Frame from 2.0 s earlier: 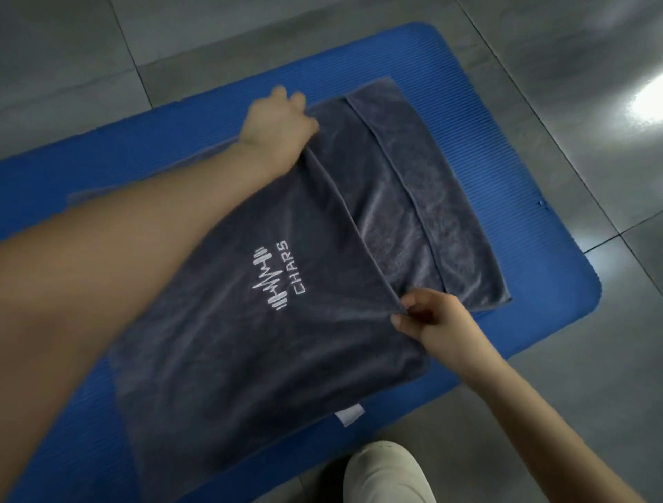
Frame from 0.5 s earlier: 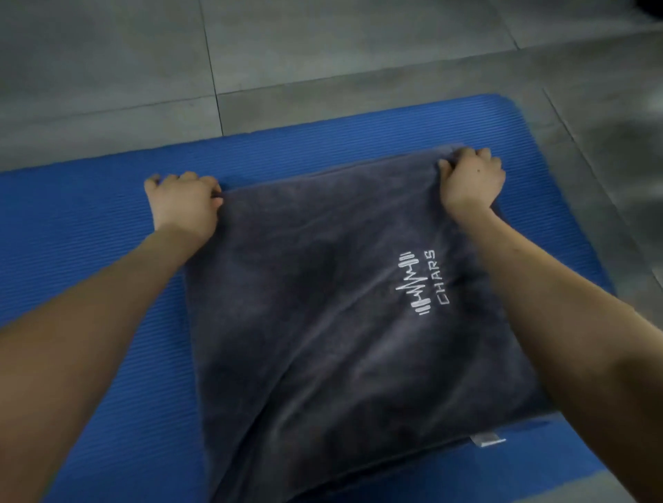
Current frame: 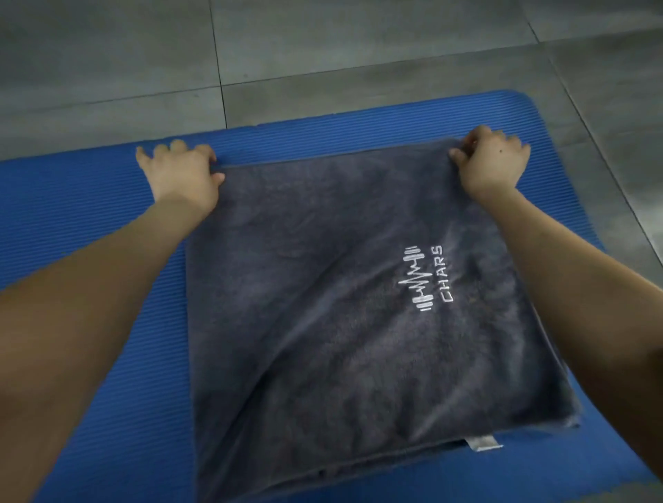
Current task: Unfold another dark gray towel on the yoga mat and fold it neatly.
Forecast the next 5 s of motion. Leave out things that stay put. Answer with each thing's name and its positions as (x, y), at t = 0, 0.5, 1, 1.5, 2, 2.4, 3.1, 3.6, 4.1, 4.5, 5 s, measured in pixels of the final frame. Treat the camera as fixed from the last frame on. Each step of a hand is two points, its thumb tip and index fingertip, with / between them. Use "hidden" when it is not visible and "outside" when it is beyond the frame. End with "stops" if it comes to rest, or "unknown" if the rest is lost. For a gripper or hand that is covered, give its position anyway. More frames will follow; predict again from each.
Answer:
dark gray towel with white logo: (363, 301) (358, 302) (359, 305) (364, 311) (288, 365) (280, 347) (287, 328) (291, 324) (272, 342) (279, 331) (264, 341)
left hand: (214, 171)/(200, 158) (299, 397)/(284, 382) (303, 485)/(319, 482) (258, 500)/(281, 453) (189, 423)/(203, 419) (199, 422)/(209, 411) (259, 437)/(248, 432) (272, 470)/(254, 451) outside/(232, 490) (202, 495)/(187, 486) (112, 480)/(118, 462)
right hand: (456, 145)/(473, 140) (527, 381)/(548, 376) (583, 400)/(578, 416) (574, 409)/(579, 421) (284, 481)/(292, 467) (260, 400)/(273, 378) (302, 208)/(261, 180) (285, 189)/(281, 183) (275, 157)/(264, 144) (247, 178)/(238, 128) (362, 241)/(383, 209)

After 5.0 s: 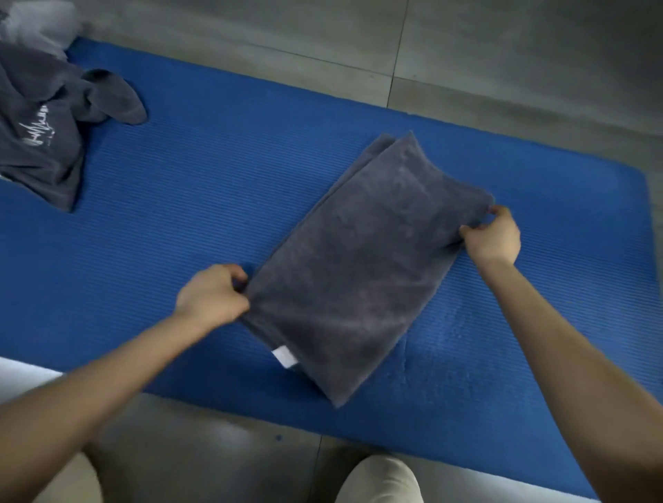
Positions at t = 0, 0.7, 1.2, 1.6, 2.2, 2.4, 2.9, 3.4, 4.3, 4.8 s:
dark gray towel with white logo: (368, 264) (330, 264) (323, 258) (319, 253) (322, 253) (330, 270) (342, 300) (348, 287) (351, 274) (383, 259)
left hand: (239, 305)/(248, 294) (249, 200)/(247, 186) (228, 185)/(222, 181) (231, 220)/(227, 209) (225, 357)/(247, 315) (202, 321)/(225, 311) (230, 240)/(236, 238) (250, 215)/(251, 203) (349, 285)/(355, 262) (436, 211)/(437, 173)
right hand: (464, 228)/(489, 212) (427, 210)/(439, 186) (432, 182)/(441, 179) (401, 247)/(403, 229) (453, 325)/(420, 281) (462, 338)/(436, 312) (466, 310)/(471, 309) (456, 273)/(476, 258) (366, 282)/(367, 266) (471, 242)/(466, 245)

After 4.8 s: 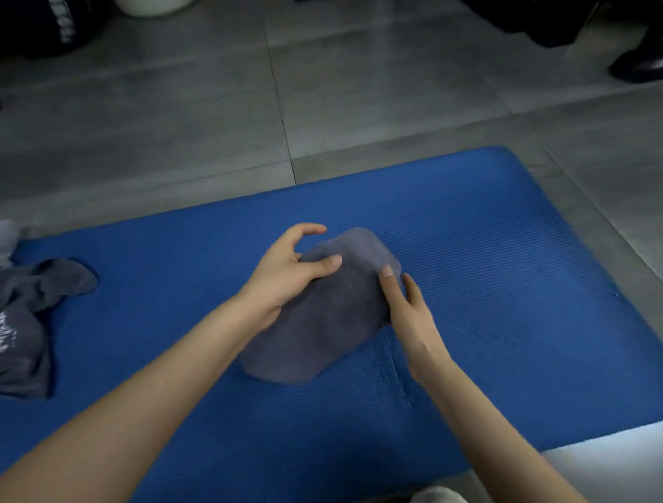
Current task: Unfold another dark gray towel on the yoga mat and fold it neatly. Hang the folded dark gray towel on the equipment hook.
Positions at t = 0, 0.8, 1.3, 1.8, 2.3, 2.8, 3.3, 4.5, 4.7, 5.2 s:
dark gray towel with white logo: (326, 309) (342, 291) (324, 204) hidden hidden hidden hidden outside outside outside
left hand: (343, 256)/(333, 227) (323, 288)/(309, 228) (289, 201)/(283, 110) unknown
right hand: (380, 266)/(390, 265) (352, 283)/(355, 230) (343, 182)/(330, 118) unknown

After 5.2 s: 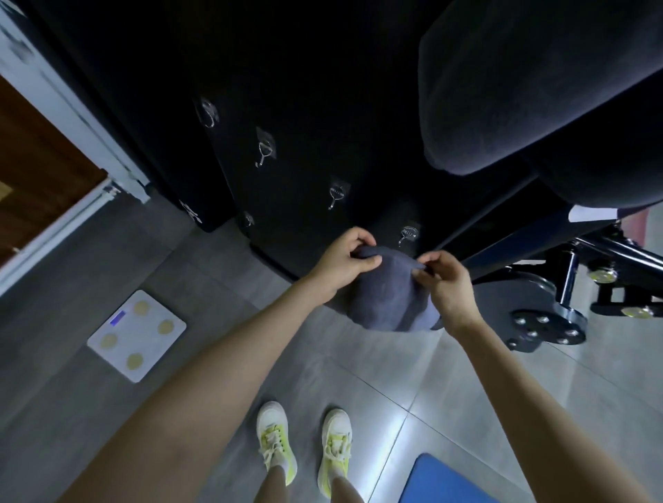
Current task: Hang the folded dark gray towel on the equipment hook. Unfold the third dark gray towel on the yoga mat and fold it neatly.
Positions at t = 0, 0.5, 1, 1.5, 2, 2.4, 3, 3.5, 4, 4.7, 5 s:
dark gray towel with white logo: (391, 290) (388, 268) (394, 271) (391, 271) (390, 274) (405, 282) (405, 282) hidden hidden hidden hidden
left hand: (376, 261)/(373, 248) (387, 233)/(373, 232) (402, 237)/(390, 237) (399, 237)/(393, 240) (395, 243)/(381, 244) (404, 302)/(394, 288) outside outside outside unknown
right hand: (413, 274)/(417, 264) (418, 249)/(436, 256) (418, 249)/(429, 255) (407, 259)/(412, 244) (415, 263)/(426, 249) (450, 340)/(460, 326) outside outside outside outside outside

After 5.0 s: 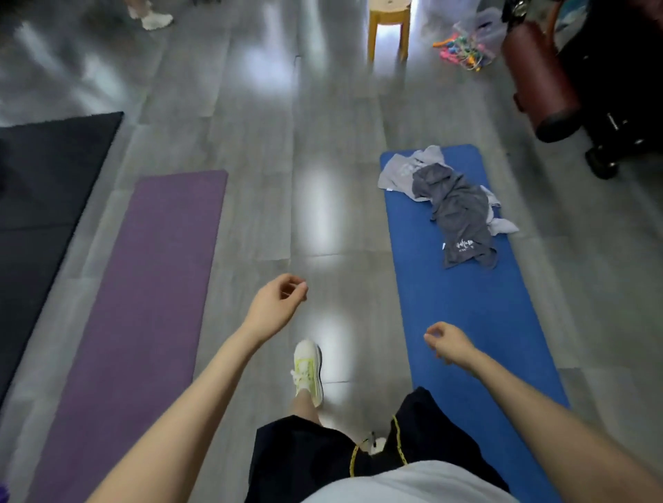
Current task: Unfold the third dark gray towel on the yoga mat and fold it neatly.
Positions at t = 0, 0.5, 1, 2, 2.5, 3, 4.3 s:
dark gray towel with white logo: (458, 213) (458, 213) (458, 213) (453, 206) (455, 210) (454, 229) (447, 329)
left hand: (305, 284)/(306, 291) (347, 165)/(349, 170) (414, 142)/(414, 146) (444, 245)/(445, 242) (447, 248)/(450, 247) (450, 287)/(450, 285) (484, 330)/(487, 328)
right hand: (426, 333)/(427, 333) (426, 261)/(427, 263) (457, 219)/(454, 224) (448, 266)/(452, 270) (451, 266)/(453, 269) (454, 319)/(454, 322) (492, 375)/(497, 380)

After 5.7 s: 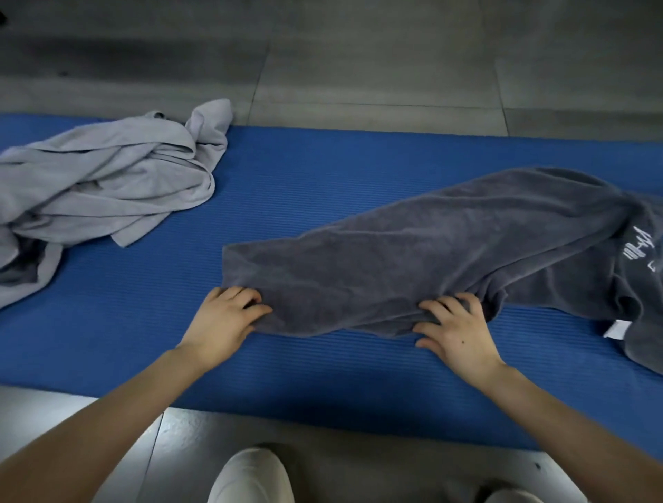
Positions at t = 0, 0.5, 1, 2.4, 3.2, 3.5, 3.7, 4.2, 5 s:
dark gray towel with white logo: (466, 249) (474, 255) (479, 237) (404, 239) (428, 215) (463, 229) (515, 234) (532, 220) (481, 206)
left hand: (250, 336)/(265, 313) (263, 266)/(264, 268) (317, 264)/(307, 258) (255, 125)/(264, 134) (537, 259)/(541, 248) (546, 276)/(543, 273) (579, 260)/(590, 257) (630, 96)/(626, 89) (460, 258)/(477, 243)
right hand: (420, 344)/(420, 330) (424, 318)/(424, 327) (448, 225)/(447, 234) (453, 107)/(446, 106) (617, 351)/(617, 337) outside outside outside outside

